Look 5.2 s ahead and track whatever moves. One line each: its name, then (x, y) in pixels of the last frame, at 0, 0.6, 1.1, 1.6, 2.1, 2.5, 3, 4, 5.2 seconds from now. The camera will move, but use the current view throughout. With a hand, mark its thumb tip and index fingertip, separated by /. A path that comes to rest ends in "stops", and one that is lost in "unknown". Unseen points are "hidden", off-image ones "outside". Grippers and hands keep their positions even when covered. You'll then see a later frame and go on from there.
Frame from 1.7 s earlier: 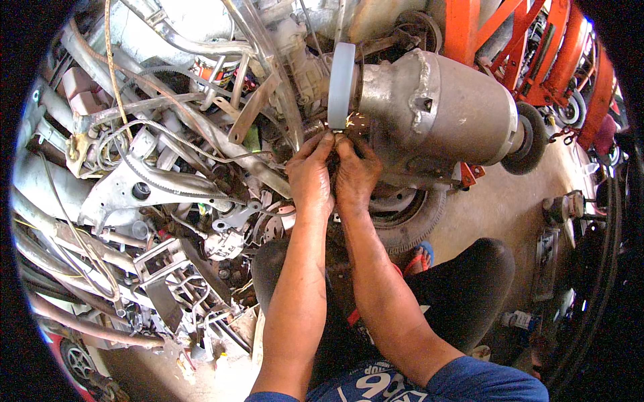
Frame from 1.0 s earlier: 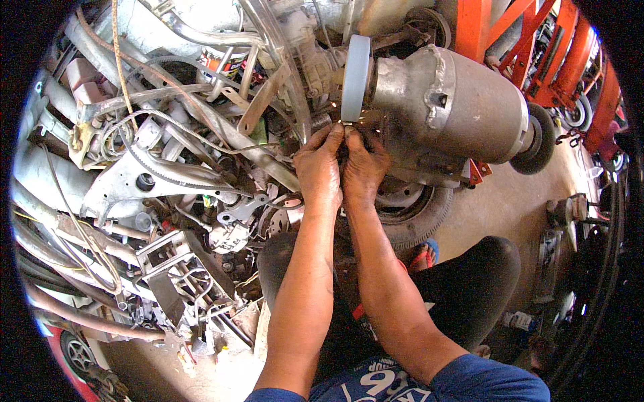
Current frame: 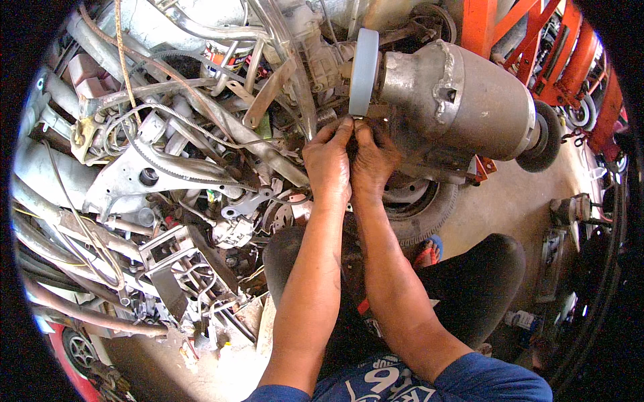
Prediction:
small square metal nut: (356, 118) (363, 130) (352, 128) (353, 118) (355, 118) (352, 119) (367, 145) hidden (360, 159)
left hand: (348, 121)/(350, 118) (355, 135)/(355, 127) (344, 132)/(348, 127) (346, 125)/(347, 120) (347, 124)/(351, 121) (348, 124)/(349, 120) (362, 142)/(361, 144) (370, 193)/(360, 182) (354, 156)/(350, 152)
right hand: (359, 124)/(358, 122) (364, 136)/(369, 131) (356, 136)/(359, 129) (355, 125)/(354, 120) (358, 122)/(355, 122) (359, 121)/(356, 120) (363, 151)/(369, 142) (381, 244)/(382, 242) (364, 167)/(364, 154)

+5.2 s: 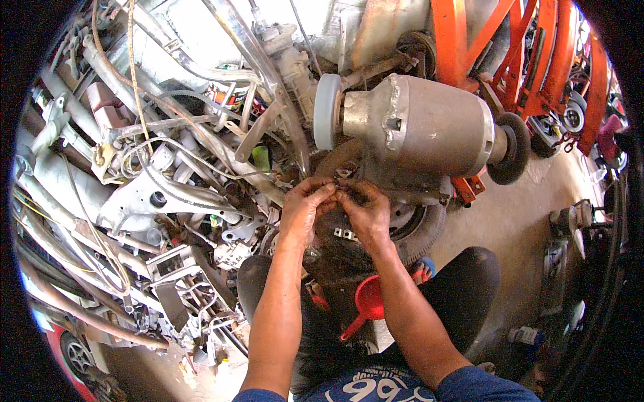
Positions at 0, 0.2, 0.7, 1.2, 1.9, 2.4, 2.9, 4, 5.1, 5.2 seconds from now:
small square metal nut: (337, 187) (332, 178) (333, 158) (336, 152) (334, 151) (333, 151) (330, 151) (333, 163) (330, 152) (328, 151)
left hand: (330, 185)/(328, 181) (323, 179)/(323, 175) (322, 163)/(326, 160) (325, 156)/(330, 152) (327, 158)/(330, 152) (325, 158)/(329, 152) (322, 156)/(327, 152) (323, 162)/(329, 163) (321, 158)/(326, 153) (320, 157)/(324, 152)
right hand: (340, 194)/(341, 182) (334, 185)/(337, 175) (334, 163)/(334, 164) (337, 156)/(337, 156) (336, 156)/(336, 155) (336, 156)/(337, 156) (330, 154)/(332, 152) (337, 169)/(338, 163) (332, 157)/(336, 153) (331, 155)/(334, 154)

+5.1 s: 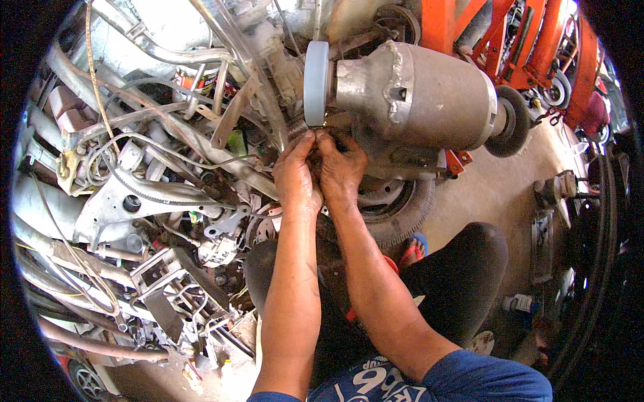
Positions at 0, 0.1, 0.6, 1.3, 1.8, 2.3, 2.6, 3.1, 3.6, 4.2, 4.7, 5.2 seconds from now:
small square metal nut: (316, 129) (313, 128) (315, 128) (313, 128) (315, 128) (320, 128) (317, 128) (317, 127) (317, 129) (323, 142) (321, 136) hidden
left hand: (307, 136)/(311, 130) (305, 136)/(309, 130) (305, 136)/(310, 130) (301, 135)/(307, 129) (307, 134)/(311, 128) (313, 136)/(318, 129) (309, 137)/(313, 131) (310, 135)/(313, 130) (308, 136)/(311, 131) (313, 143)/(319, 137) (309, 142)/(314, 136) (281, 153)/(279, 149)
right hand: (320, 134)/(322, 130) (318, 132)/(320, 131) (318, 133)/(319, 131) (317, 133)/(318, 132) (321, 133)/(319, 132) (325, 133)/(323, 132) (322, 134)/(320, 131) (321, 133)/(318, 132) (319, 133)/(316, 133) (327, 151)/(331, 142) (322, 144)/(327, 138) (362, 276)/(371, 270)

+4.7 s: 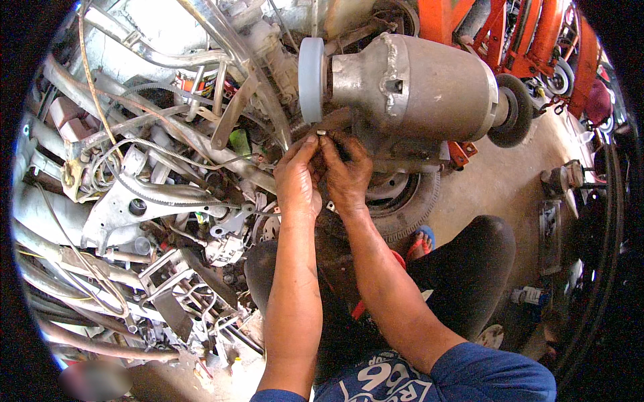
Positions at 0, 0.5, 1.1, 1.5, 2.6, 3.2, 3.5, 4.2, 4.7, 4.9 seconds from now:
small square metal nut: (321, 133) hidden hidden hidden (350, 175) (333, 164) (337, 166) (328, 160) (329, 152) (331, 151)
left hand: (310, 139)/(314, 133) (282, 151)/(280, 147) (308, 165)/(299, 160) (328, 176)/(318, 171) (347, 185)/(346, 174) (331, 170)/(327, 158) (325, 167)/(324, 156) (321, 156)/(322, 153) (321, 159)/(316, 146) (323, 159)/(318, 148)
right hand: (323, 141)/(328, 134) (369, 271)/(378, 265) (372, 275)/(378, 274) (379, 264)/(384, 262) (354, 179)/(352, 168) (338, 177)/(338, 161) (338, 176)/(336, 161) (331, 169)/(333, 156) (333, 158)/(330, 145) (332, 158)/(330, 146)

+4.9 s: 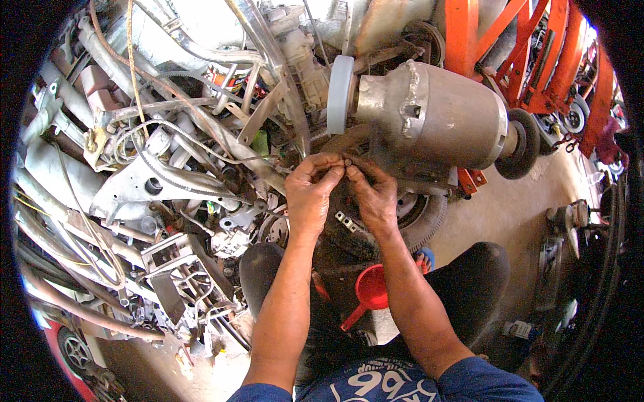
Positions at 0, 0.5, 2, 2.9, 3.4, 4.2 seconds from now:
small square metal nut: (347, 163) (354, 182) (353, 240) (347, 268) (351, 265) (352, 273)
metal latch bracket: hidden hidden (338, 242) (337, 269) (344, 271) (347, 278)
left hand: (339, 169)/(336, 159) (335, 179)/(335, 176) (344, 249)/(338, 228) (337, 282)/(330, 254) (351, 284)/(343, 255) (343, 287)/(346, 262)
right hand: (347, 169)/(347, 158) (356, 187)/(356, 183) (358, 242)/(368, 239) (352, 277)/(351, 259) (353, 274)/(354, 259) (354, 282)/(351, 264)

